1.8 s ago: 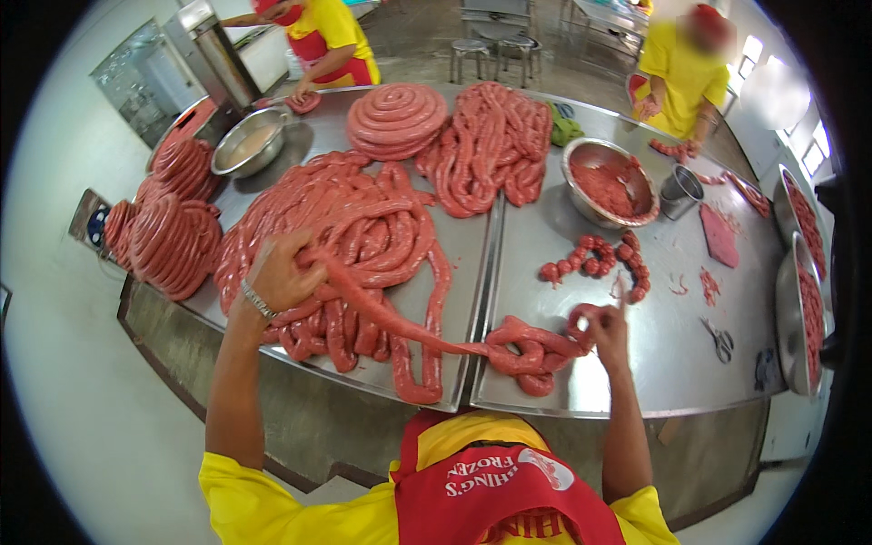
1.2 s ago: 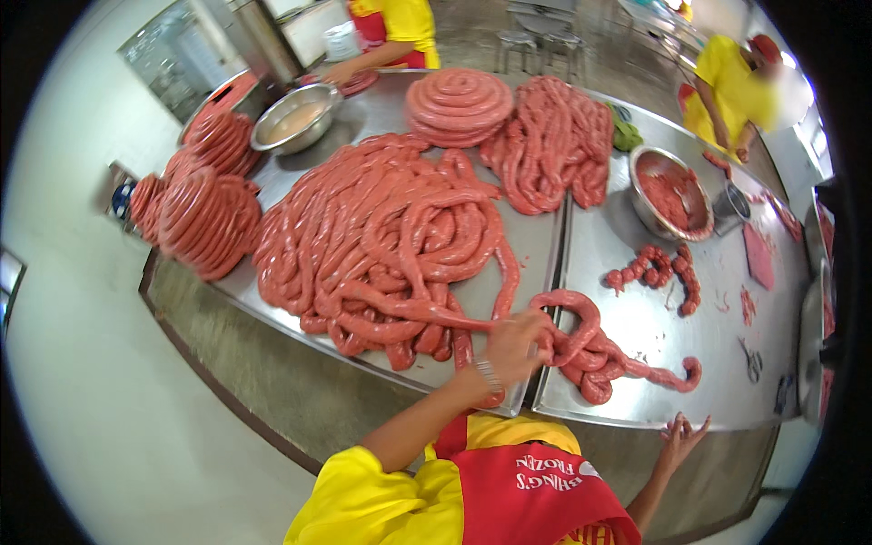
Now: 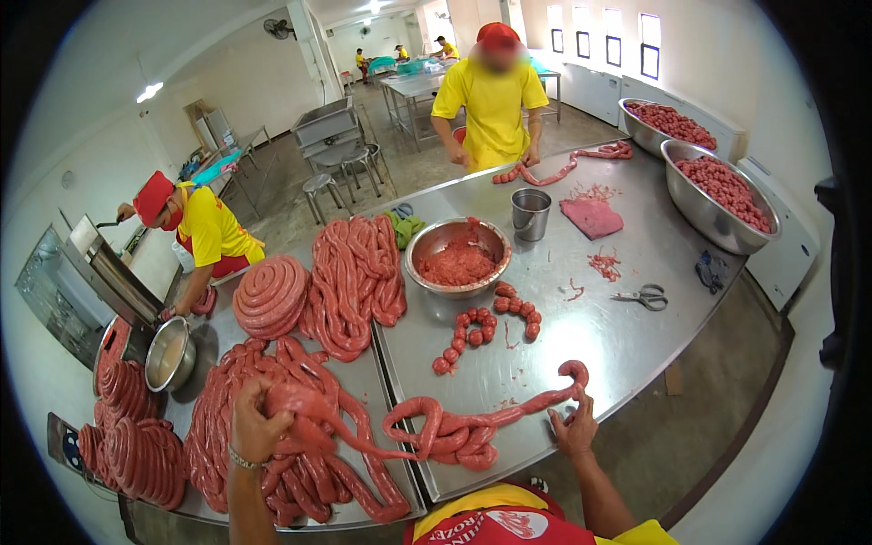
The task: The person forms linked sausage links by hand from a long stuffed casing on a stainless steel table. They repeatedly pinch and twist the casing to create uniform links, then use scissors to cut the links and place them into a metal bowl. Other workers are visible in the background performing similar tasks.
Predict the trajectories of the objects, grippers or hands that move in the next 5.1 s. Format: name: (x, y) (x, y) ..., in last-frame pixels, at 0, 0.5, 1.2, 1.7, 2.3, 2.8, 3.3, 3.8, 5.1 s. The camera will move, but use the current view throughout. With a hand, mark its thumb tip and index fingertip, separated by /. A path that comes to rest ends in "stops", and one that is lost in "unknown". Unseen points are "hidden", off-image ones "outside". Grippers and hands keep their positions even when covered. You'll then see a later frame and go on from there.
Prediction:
long stuffed sausage casing: (443, 433) (442, 421) (446, 414) (441, 418) (455, 423) (449, 424) (454, 424) (468, 419) (453, 422)
left hand: (286, 416)/(278, 401) (381, 357)/(376, 333) (516, 428)/(506, 423) (507, 450)/(488, 450) (543, 388)/(537, 401) (555, 436)/(542, 429) (557, 425)/(544, 406) (563, 440)/(561, 425) (570, 435)/(566, 420)
right hand: (552, 415)/(580, 387) (545, 414)/(573, 389) (546, 414)/(579, 388) (600, 386)/(627, 357) (605, 371)/(625, 346) (610, 373)/(632, 348) (618, 385)/(627, 352) (579, 428)/(561, 412) (604, 408)/(602, 407)

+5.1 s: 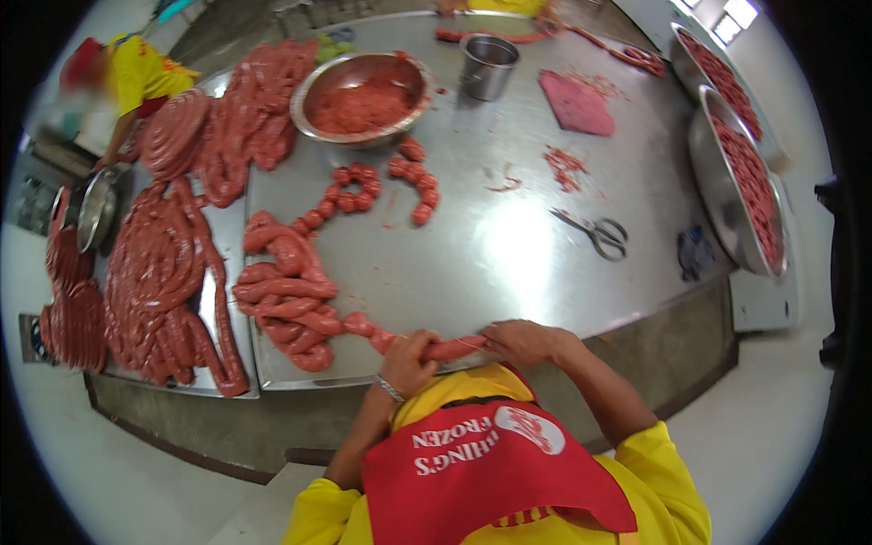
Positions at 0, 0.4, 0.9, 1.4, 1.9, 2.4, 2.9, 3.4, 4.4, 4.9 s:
long stuffed sausage casing: (300, 302) (305, 304) (298, 305) (296, 302) (299, 303) (294, 305) (316, 307) (330, 310) (338, 295) (313, 263)
thin white string: hidden hidden hidden hidden hidden hidden (495, 346) (554, 306) (549, 353) (517, 319)
left hand: (434, 361)/(435, 342) (436, 359)/(438, 340) (503, 347)/(505, 334) (522, 350)/(524, 359) (517, 337)/(522, 347) (518, 330)/(519, 336) (498, 313)/(508, 318) (505, 318)/(514, 319) (505, 306)/(507, 313) (503, 309)/(501, 301)
right hand: (486, 348)/(488, 343) (496, 339)/(501, 351) (511, 344)/(513, 343) (534, 348)/(537, 352) (591, 300)/(592, 306) (443, 105)/(456, 80) (515, 350)/(503, 356) (602, 282)/(590, 287) (591, 389)/(589, 393) (517, 336)/(507, 322)

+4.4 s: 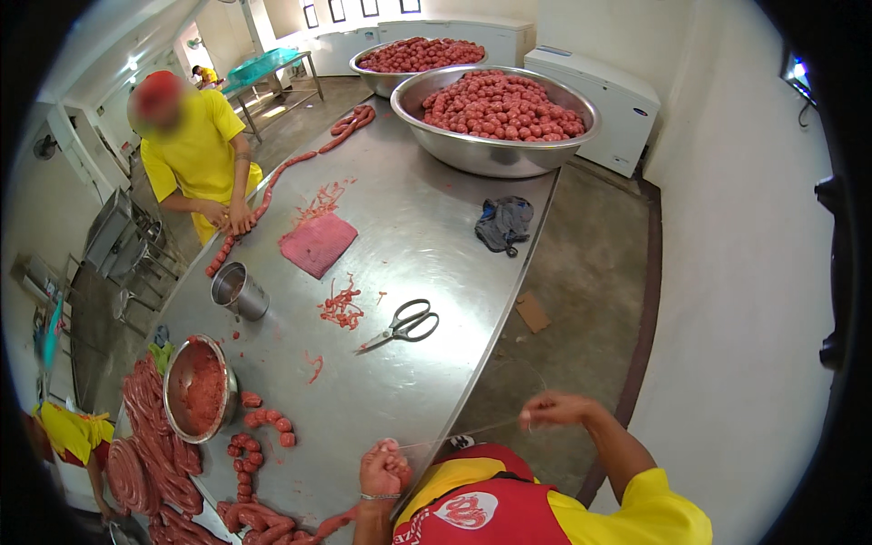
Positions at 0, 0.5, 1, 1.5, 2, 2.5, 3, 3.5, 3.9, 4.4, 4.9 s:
long stuffed sausage casing: (279, 527) (259, 517) (396, 476) (393, 475) (244, 515) (242, 513) (240, 518) (239, 515) (238, 518) (254, 518) (277, 538)
thin white string: (461, 433) (401, 447) (388, 446) (437, 464) (393, 442) (399, 458) (415, 462) (389, 454) (411, 465) (381, 439) (398, 458)
left hand: (386, 446)/(392, 448) (389, 447)/(389, 438) (396, 459)/(405, 461) (375, 456)/(383, 457) (405, 455)/(403, 443) (389, 469)/(390, 457) (371, 464)/(378, 467) (392, 456)/(394, 445) (368, 459)/(372, 457) (395, 445)/(397, 440) (374, 462)/(379, 453)
right hand: (532, 409)/(537, 409) (397, 466)/(390, 458) (393, 445)/(403, 446) (471, 447)/(470, 448) (390, 454)/(390, 451) (407, 452)/(413, 453) (443, 459)/(446, 452) (393, 462)/(398, 458) (449, 455)/(452, 456) (380, 452)/(376, 451) (408, 460)/(412, 456)

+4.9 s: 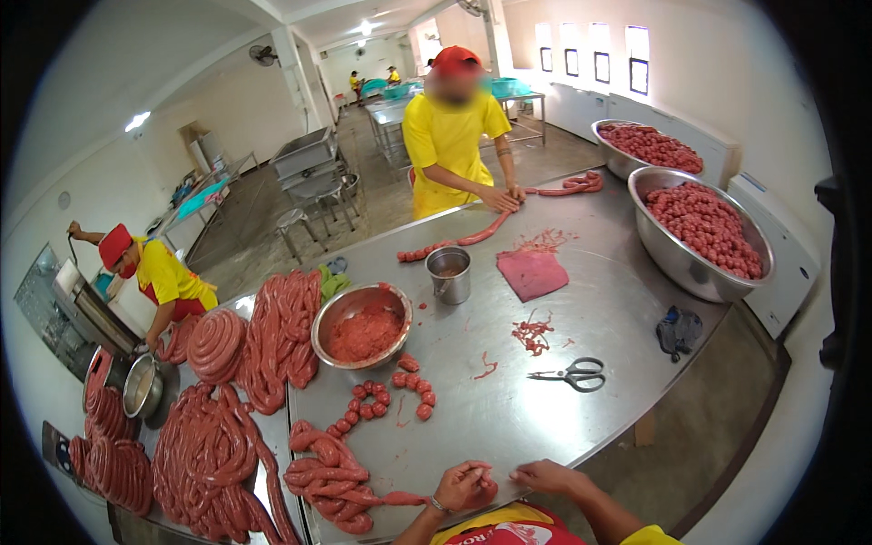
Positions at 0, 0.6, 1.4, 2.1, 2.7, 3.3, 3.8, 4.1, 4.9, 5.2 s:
long stuffed sausage casing: (335, 484) (333, 485) (335, 488) (337, 490) (353, 493) (355, 487) (346, 484) (346, 482) (357, 454) (379, 418)
thin white string: (501, 477) (495, 467) (519, 476) hidden hidden hidden hidden hidden hidden hidden
left hand: (480, 471)/(487, 466) (504, 467)/(508, 459) (474, 462)/(485, 463) (442, 515)/(430, 505) (370, 537)/(361, 528) (485, 496)/(472, 478) (344, 490)/(342, 498) (332, 496)/(326, 494) (163, 400)/(185, 391) (278, 421)/(274, 414)
right hand: (511, 482)/(512, 482) (497, 461)/(492, 460) (571, 475)/(565, 480) (558, 456)/(562, 427) (460, 509)/(458, 504) (566, 445)/(554, 434) (406, 500)/(392, 479) (400, 497)/(396, 485) (533, 395)/(539, 367) (474, 497)/(468, 481)

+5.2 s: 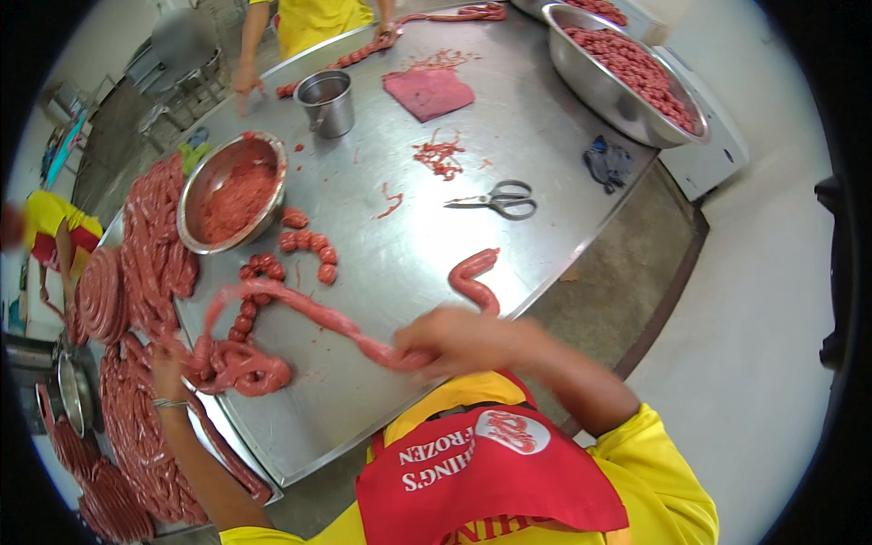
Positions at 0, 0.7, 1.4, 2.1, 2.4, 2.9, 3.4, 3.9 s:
long stuffed sausage casing: (279, 297) (301, 307) (306, 329) (278, 371) (278, 373) (289, 376) (291, 370) (289, 367)
black-handled scissors: (497, 200) (497, 200) (494, 197) (533, 185) stops
left hand: (180, 345)/(175, 337) (397, 377)/(380, 349) (346, 406)/(346, 391) (372, 399)/(354, 379) (366, 408)/(350, 402) (377, 426)/(360, 431) (361, 415)/(355, 415) (344, 399)/(335, 406)
right hand: (425, 377)/(411, 356) (497, 265)/(491, 256) (518, 219)/(513, 194) (522, 290)/(513, 274) (503, 249)/(497, 242) (383, 415)/(357, 390) (367, 407)/(366, 399) (387, 372)/(389, 366)

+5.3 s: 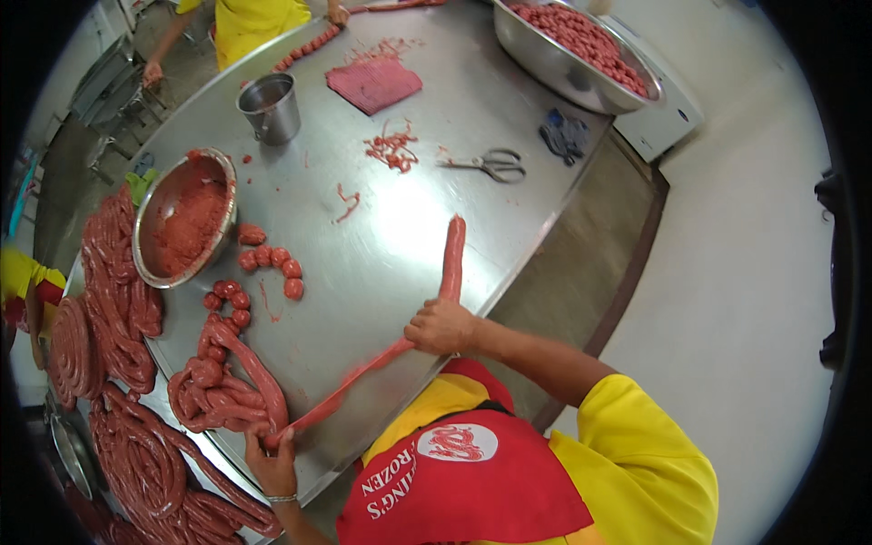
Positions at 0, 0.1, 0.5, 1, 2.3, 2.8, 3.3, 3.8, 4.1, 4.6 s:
long stuffed sausage casing: (270, 402) (268, 396) (269, 394) (274, 402) (274, 400) (267, 397) (274, 382) (280, 357) (274, 376) (270, 381)
thin white string: hidden hidden hidden hidden hidden hidden hidden (475, 254) (504, 240) (541, 233)
left hand: (291, 434)/(270, 428) (313, 419)/(278, 403) (405, 370)/(388, 374) (448, 342)/(423, 337) (430, 362)/(403, 357) (446, 354)/(420, 362) (462, 312)/(423, 298) (424, 272)/(443, 276) (437, 269)/(453, 279) (440, 290)/(451, 294)
right hand: (415, 345)/(422, 335) (411, 343)/(419, 334) (431, 334)/(427, 317) (439, 345)/(436, 329) (548, 194)/(547, 194) (552, 135)/(570, 117) (567, 132)/(573, 126) (520, 234)/(515, 244) (559, 199)/(543, 199) (583, 197)/(574, 198)

